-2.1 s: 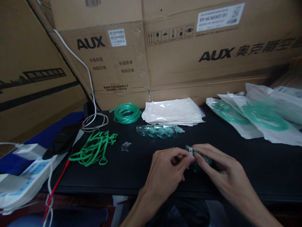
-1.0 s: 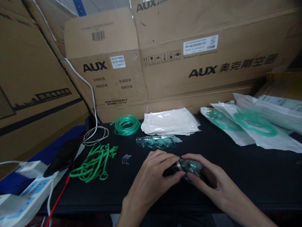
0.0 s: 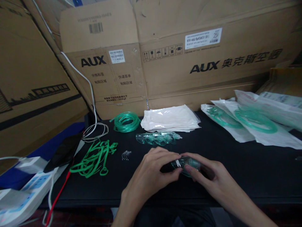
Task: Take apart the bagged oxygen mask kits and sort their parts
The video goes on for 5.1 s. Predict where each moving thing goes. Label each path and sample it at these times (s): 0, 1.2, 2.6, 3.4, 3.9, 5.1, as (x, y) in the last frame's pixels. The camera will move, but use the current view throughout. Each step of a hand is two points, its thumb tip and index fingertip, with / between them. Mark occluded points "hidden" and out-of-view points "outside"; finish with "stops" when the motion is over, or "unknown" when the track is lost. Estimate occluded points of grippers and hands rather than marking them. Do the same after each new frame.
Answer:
clear green oxygen mask: (186, 165) (184, 168) (184, 168) (170, 136) (169, 138) (168, 136)
small metal nose clip: (178, 163) (128, 155) hidden hidden hidden hidden
white and clear plastic kit bag: (272, 107) (272, 107) (272, 107) (272, 107) (272, 107) (283, 104)
left hand: (180, 170)/(184, 158) (133, 160)/(136, 148) (111, 148)/(109, 143) (165, 138)/(167, 131) (164, 137)/(167, 132) (160, 131)/(163, 130)
right hand: (185, 166)/(179, 158) (184, 166)/(179, 160) (185, 167)/(179, 159) (178, 138)/(173, 129) (175, 141)/(169, 131) (245, 96)/(246, 92)

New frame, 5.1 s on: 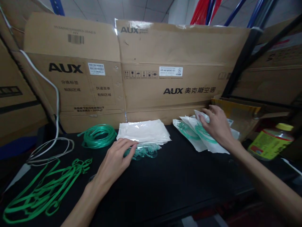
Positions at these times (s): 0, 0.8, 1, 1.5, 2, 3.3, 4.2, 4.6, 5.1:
white and clear plastic kit bag: (217, 125) (215, 102) (182, 132) (160, 148) (164, 152) (145, 131) (146, 131) (149, 132) (149, 132)
coiled green oxygen tube: hidden hidden (173, 131) (163, 142) (170, 151) (220, 166) (198, 178) (196, 177) (190, 176)
clear green oxygen mask: hidden hidden hidden (143, 133) (152, 135) (192, 160) (174, 174) (181, 180) (169, 189)
green elastic strap: hidden hidden hidden (141, 133) (150, 137) (190, 167) (181, 187) (185, 190) (180, 196)
left hand: (136, 147)/(138, 146) (179, 142)/(172, 133) (178, 138)/(176, 132) (146, 155)/(145, 153) (157, 166)/(154, 157) (131, 130)/(130, 140) (159, 135)/(157, 130) (187, 173)/(182, 165) (184, 207)/(176, 188)
right hand: (199, 116)/(200, 114) (224, 107)/(216, 108) (195, 146)/(178, 139) (193, 149)/(188, 151) (184, 151)/(178, 154) (236, 160)/(230, 167) (208, 169)/(205, 175) (201, 171)/(197, 168) (183, 193)/(179, 192)

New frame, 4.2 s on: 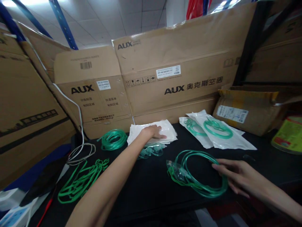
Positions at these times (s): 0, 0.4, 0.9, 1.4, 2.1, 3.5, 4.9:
coiled green oxygen tube: (203, 173) (199, 172) (191, 172) (186, 171) (182, 163) (190, 168) (201, 156)
clear green oxygen mask: (177, 170) (178, 174) (172, 182) (170, 181) (143, 183) (135, 177) (135, 177)
green elastic strap: (186, 182) (186, 184) (182, 189) (179, 193) (158, 189) (152, 182) (152, 182)
left hand: (164, 134)/(162, 130) (186, 168)/(183, 161) (184, 198)/(178, 182) (177, 183)/(177, 183) (151, 175)/(153, 183) (173, 174)/(179, 174) (196, 168)/(189, 163)
right hand: (211, 165)/(212, 171) (202, 166)/(200, 164) (186, 187)/(182, 186) (181, 183)/(182, 188) (180, 177)/(180, 181) (195, 192)/(186, 179) unknown

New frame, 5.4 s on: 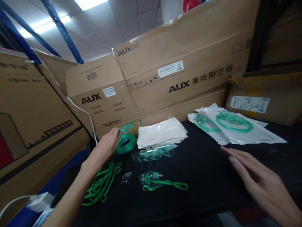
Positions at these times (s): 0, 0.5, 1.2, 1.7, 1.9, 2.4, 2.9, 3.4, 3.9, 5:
coiled green oxygen tube: (124, 129) (124, 138) stops
clear green oxygen mask: (150, 180) (150, 180) (154, 180) (177, 159) (179, 161) (179, 162) (181, 163) (184, 171) (190, 166) (195, 161)
green elastic strap: (166, 183) (166, 183) (163, 186) (174, 168) (175, 170) (186, 180) (180, 182) (167, 196) (154, 173) (185, 216)
small metal nose clip: hidden hidden (148, 180) (166, 155) (169, 157) (171, 158) hidden hidden hidden hidden
left hand: (122, 135)/(122, 135) (120, 146)/(120, 137) (156, 185)/(154, 176) (167, 162)/(160, 152) (169, 164)/(170, 167) (177, 173)/(176, 169) (173, 169)/(176, 172) (173, 173)/(174, 179) (138, 162)/(139, 168) (180, 197)/(175, 210)
right hand: (230, 161)/(221, 150) (215, 169)/(205, 157) (167, 178)/(160, 167) (174, 167)/(172, 158) (174, 167)/(174, 161) (175, 166)/(175, 163) (176, 168)/(175, 149) (179, 178)/(175, 168) (183, 171)/(183, 163) (186, 163)/(186, 156)

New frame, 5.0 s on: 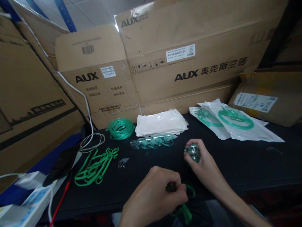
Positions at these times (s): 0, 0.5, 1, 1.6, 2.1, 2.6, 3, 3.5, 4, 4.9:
clear green oxygen mask: (193, 153) (192, 154) (191, 154) (186, 157) (180, 158) (180, 155) (178, 156) (181, 158) stops
green elastic strap: (184, 203) (93, 160) (99, 164) stops
left hand: (180, 186)/(174, 197) (92, 140)/(90, 149) (105, 159)/(98, 153) (135, 145)/(132, 142) (174, 149)/(177, 158) (172, 153)/(177, 155) (170, 157)/(174, 154) (174, 157)/(175, 154) (176, 155)/(177, 159) (179, 158)/(180, 159)
right hand: (186, 154)/(187, 147) (184, 154)/(185, 147) (182, 154)/(184, 147) (176, 161)/(181, 147) (181, 164)/(172, 150) (177, 155)/(174, 151) (175, 157)/(174, 150) (176, 159)/(175, 155) (178, 156)/(177, 152) (178, 155)/(174, 152)

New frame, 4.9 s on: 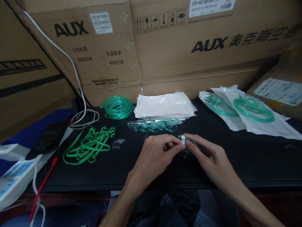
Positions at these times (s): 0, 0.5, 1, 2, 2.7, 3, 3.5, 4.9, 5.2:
clear green oxygen mask: (189, 146) (189, 146) (185, 148) (181, 146) (179, 151) (177, 151) (176, 150) (171, 124) (172, 123)
small metal nose clip: (183, 140) (183, 142) (178, 145) (174, 142) (168, 138) (133, 145) (117, 147) hidden hidden
left hand: (185, 146)/(185, 147) (184, 148)/(181, 141) (181, 154)/(184, 140) (175, 149)/(180, 137) (172, 146)/(175, 133) (138, 148)/(138, 145) (125, 149)/(128, 136) (168, 125)/(168, 119) (168, 125)/(168, 119)
right hand: (185, 143)/(179, 139) (184, 142)/(178, 136) (184, 142)/(181, 140) (180, 148)/(177, 137) (176, 152)/(173, 146) (176, 150)/(171, 144) (175, 152)/(170, 142) (183, 127)/(178, 118) (182, 126)/(176, 117)

